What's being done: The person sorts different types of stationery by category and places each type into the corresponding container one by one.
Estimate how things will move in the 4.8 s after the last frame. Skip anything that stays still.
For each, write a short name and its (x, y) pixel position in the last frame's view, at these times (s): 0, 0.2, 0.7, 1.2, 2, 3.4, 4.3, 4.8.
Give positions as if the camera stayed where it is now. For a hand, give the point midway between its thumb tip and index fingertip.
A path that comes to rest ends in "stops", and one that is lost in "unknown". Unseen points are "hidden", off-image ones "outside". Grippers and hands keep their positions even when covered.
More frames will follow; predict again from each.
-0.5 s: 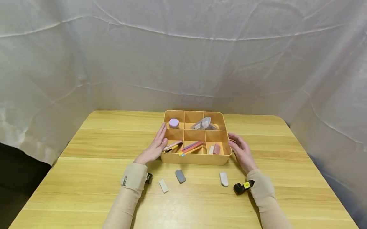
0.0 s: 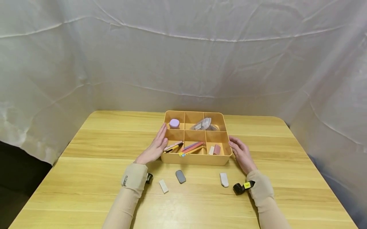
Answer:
dark gray eraser: (181, 176) (181, 176) (181, 176) (181, 176) hidden hidden hidden (200, 179)
left hand: (167, 132) (168, 131) (163, 127) (175, 132) (189, 177) (182, 181) (189, 182) (203, 182)

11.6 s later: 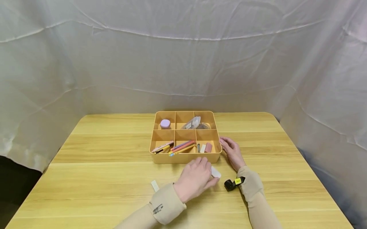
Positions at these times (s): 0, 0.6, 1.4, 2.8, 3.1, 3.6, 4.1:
white eraser with rounded end: (215, 172) (208, 146) (203, 149) stops
cream rectangular eraser: (155, 186) (155, 186) hidden (156, 184) (159, 181) (177, 172) (197, 152)
left hand: (213, 173) (207, 149) (193, 176) (159, 186) (162, 182) (181, 172) (199, 152)

